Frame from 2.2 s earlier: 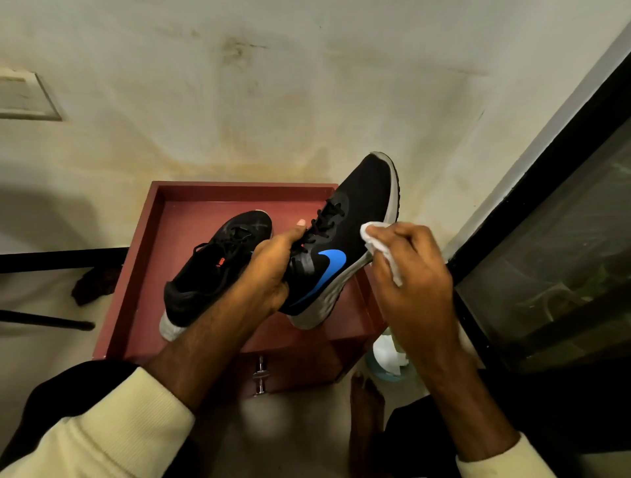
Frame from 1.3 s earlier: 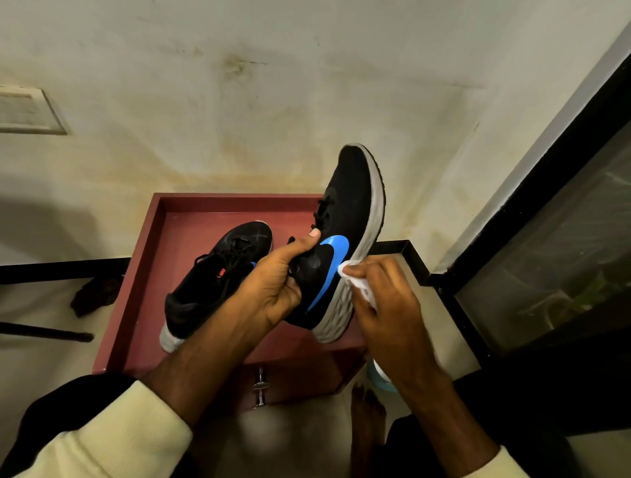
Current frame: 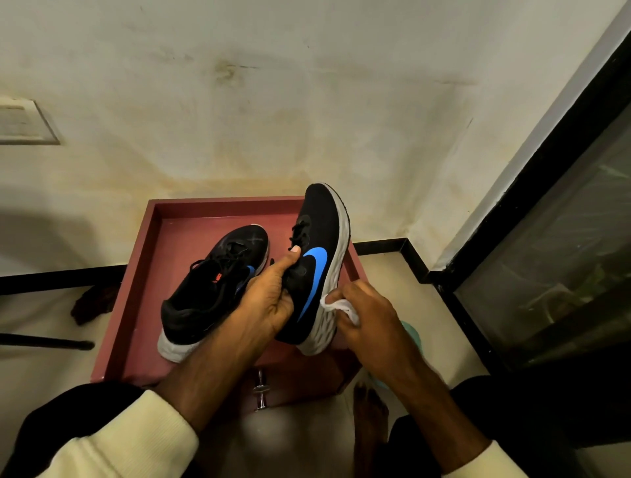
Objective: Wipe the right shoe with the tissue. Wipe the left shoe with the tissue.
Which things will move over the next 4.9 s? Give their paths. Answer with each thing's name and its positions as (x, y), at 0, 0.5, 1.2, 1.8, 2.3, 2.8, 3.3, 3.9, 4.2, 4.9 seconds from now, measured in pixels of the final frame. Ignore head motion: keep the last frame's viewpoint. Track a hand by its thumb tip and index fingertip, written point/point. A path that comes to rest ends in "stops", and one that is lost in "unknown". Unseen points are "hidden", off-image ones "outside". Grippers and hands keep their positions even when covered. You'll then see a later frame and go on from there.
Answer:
black sneaker with blue swoosh: (315, 268) (307, 274) (317, 261) (305, 260) (309, 272) (304, 282) stops
black sneaker with blue swoosh: (212, 288) (212, 288) (212, 288) (212, 288) (212, 288) (218, 291) (218, 293) (216, 299) (218, 305) (227, 297)
crumpled white tissue: (341, 307) (333, 298) (328, 303) (313, 354) (311, 355) (292, 345) (274, 338) (271, 326) (251, 308) (243, 316)
left hand: (304, 252)/(308, 255) (325, 298)/(293, 312) (331, 247)/(302, 264) (342, 290)/(320, 283) (340, 287)/(315, 286) (199, 298)/(192, 283) (220, 274)/(214, 264) (202, 282)/(203, 268) (210, 287)/(214, 281) (217, 287)/(197, 303)
right hand: (332, 311)/(327, 301) (331, 295)/(325, 289) (334, 327)/(328, 304) (314, 357)/(297, 342) (308, 358)/(292, 347) (285, 350)/(269, 342) (274, 340)/(253, 336) (267, 328)/(250, 321) (248, 310)/(236, 300) (242, 319)/(229, 311)

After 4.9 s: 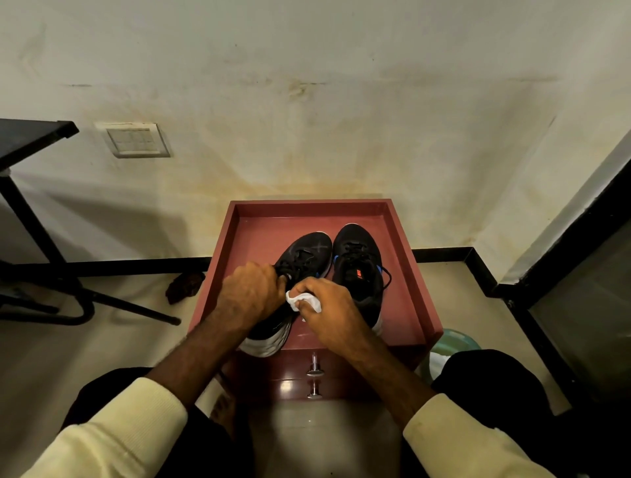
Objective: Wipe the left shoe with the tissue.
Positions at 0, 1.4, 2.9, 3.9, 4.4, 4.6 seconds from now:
black sneaker with blue swoosh: (290, 284) (293, 246) (287, 236) (297, 247) (302, 243) (306, 232)
crumpled white tissue: (304, 301) (324, 224) (281, 297) (358, 208) (364, 215) (381, 204)
left hand: (283, 274)/(266, 286) (288, 231)/(290, 239) (281, 223)/(286, 238) (279, 233)/(275, 246) (288, 248)/(286, 257) (289, 256)/(281, 261)
right hand: (302, 303)/(292, 295) (312, 226)/(316, 209) (284, 286)/(273, 284) (351, 214)/(347, 201) (358, 218)/(356, 205) (373, 201)/(374, 188)

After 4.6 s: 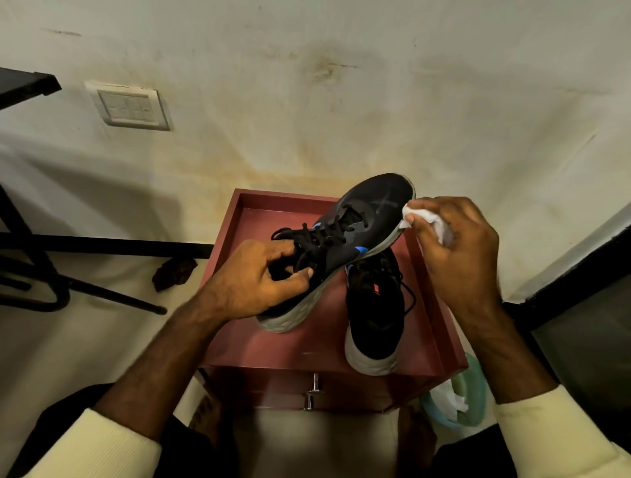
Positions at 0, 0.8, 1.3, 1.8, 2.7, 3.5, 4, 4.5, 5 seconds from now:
black sneaker with blue swoosh: (337, 246) (328, 248) (331, 247) (338, 242) (336, 252) (330, 253) (326, 256) (325, 258) (324, 252)
crumpled white tissue: (425, 220) (395, 248) (409, 242) (414, 218) (367, 237) (338, 233) (310, 233) (307, 234) (342, 225)
left hand: (310, 271)/(304, 279) (308, 287)/(299, 280) (304, 289)/(298, 280) (311, 287)/(311, 277) (318, 296)/(317, 287) (320, 290)/(329, 279) (320, 292)/(332, 292) (319, 293)/(332, 291) (309, 294)/(317, 282)
right hand: (417, 216)/(418, 199) (391, 250)/(381, 237) (406, 241)/(398, 229) (408, 214)/(410, 198) (363, 237)/(352, 225) (329, 233)/(318, 220) (299, 234)/(287, 222) (299, 237)/(286, 226) (331, 225)/(320, 217)

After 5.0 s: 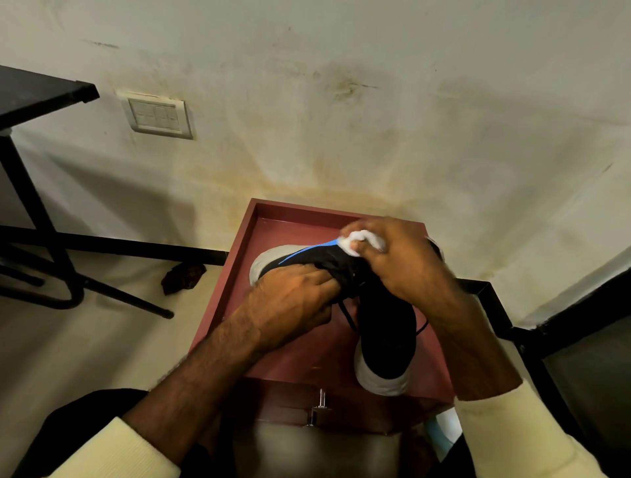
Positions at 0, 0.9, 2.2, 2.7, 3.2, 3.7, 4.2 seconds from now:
black sneaker with blue swoosh: (340, 266) (313, 257) (341, 239) (342, 251) (349, 261) (346, 263) (375, 257)
crumpled white tissue: (361, 240) (341, 297) (441, 210) (428, 216) (381, 218) (312, 226) (267, 235)
left hand: (324, 307)/(332, 295) (298, 235)/(299, 260) (304, 286)/(302, 277) (316, 306)/(320, 291) (327, 308)/(337, 297) (329, 307)/(337, 298) (331, 301)/(337, 292)
right hand: (349, 240)/(339, 232) (335, 298)/(320, 288) (436, 203)/(437, 187) (424, 211)/(423, 197) (383, 217)/(372, 207) (312, 226)/(306, 222) (270, 237)/(264, 229)

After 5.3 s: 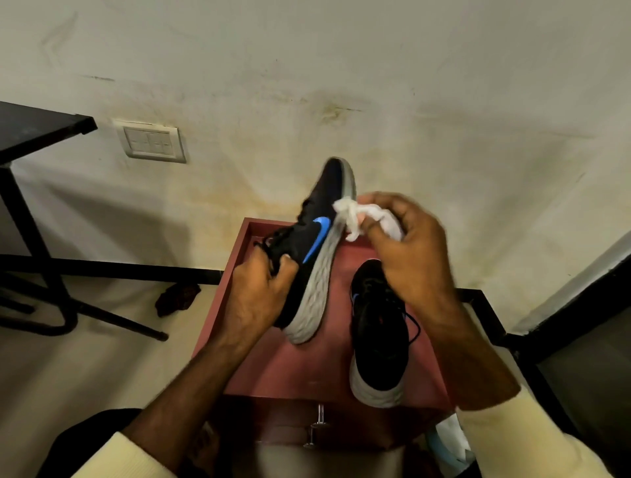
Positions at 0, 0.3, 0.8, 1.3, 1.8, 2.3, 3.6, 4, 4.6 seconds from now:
black sneaker with blue swoosh: (311, 251) (303, 258) (298, 277) (293, 266) (307, 251) (300, 256) (289, 246) (301, 252) (323, 242)
crumpled white tissue: (368, 218) (325, 287) (333, 282) (333, 300) (356, 270) (333, 274) (335, 286) (341, 298) (368, 288)
left hand: (286, 253)/(276, 266) (281, 253)/(274, 276) (282, 252)/(275, 277) (288, 245)/(292, 250) (314, 253)/(302, 226) (276, 232)/(278, 233) (253, 238)/(252, 240) (289, 241)/(291, 230) (323, 286)/(324, 225)
right hand: (359, 223)/(356, 211) (324, 286)/(313, 276) (338, 284)/(328, 274) (333, 301)/(322, 290) (357, 277)/(346, 263) (340, 296)/(331, 276) (344, 294)/(330, 278) (346, 289)/(337, 268) (357, 284)/(351, 271)

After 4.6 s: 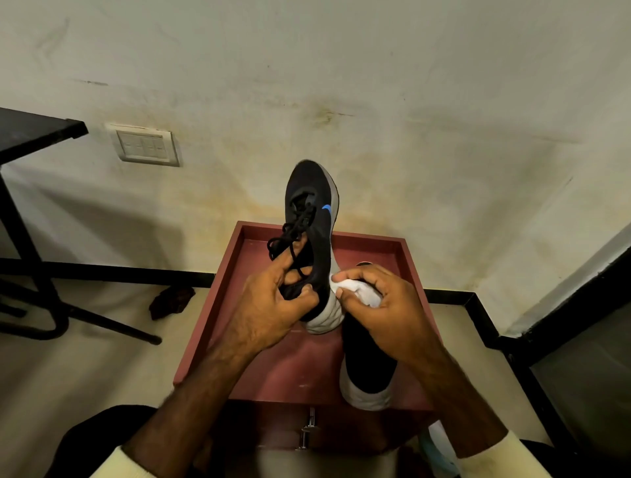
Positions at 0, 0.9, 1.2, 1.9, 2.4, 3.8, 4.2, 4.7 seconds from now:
black sneaker with blue swoosh: (311, 246) (301, 288) (310, 295) (290, 296) (288, 331) (284, 338) (282, 335) (283, 332)
crumpled white tissue: (357, 292) (339, 294) (353, 269) (328, 300) (354, 283) (302, 302) (289, 332) (285, 320)
left hand: (311, 290)/(312, 230) (298, 309)/(298, 256) (300, 317)/(301, 264) (284, 331)/(301, 283) (296, 313)/(294, 316) (280, 326)/(273, 301) (272, 319)/(267, 305) (272, 319)/(266, 315)
right hand: (346, 288)/(340, 274) (330, 293)/(330, 284) (340, 266)/(342, 257) (318, 298)/(315, 288) (344, 276)/(343, 268) (299, 302)/(293, 291) (295, 318)/(292, 308) (300, 321)/(297, 314)

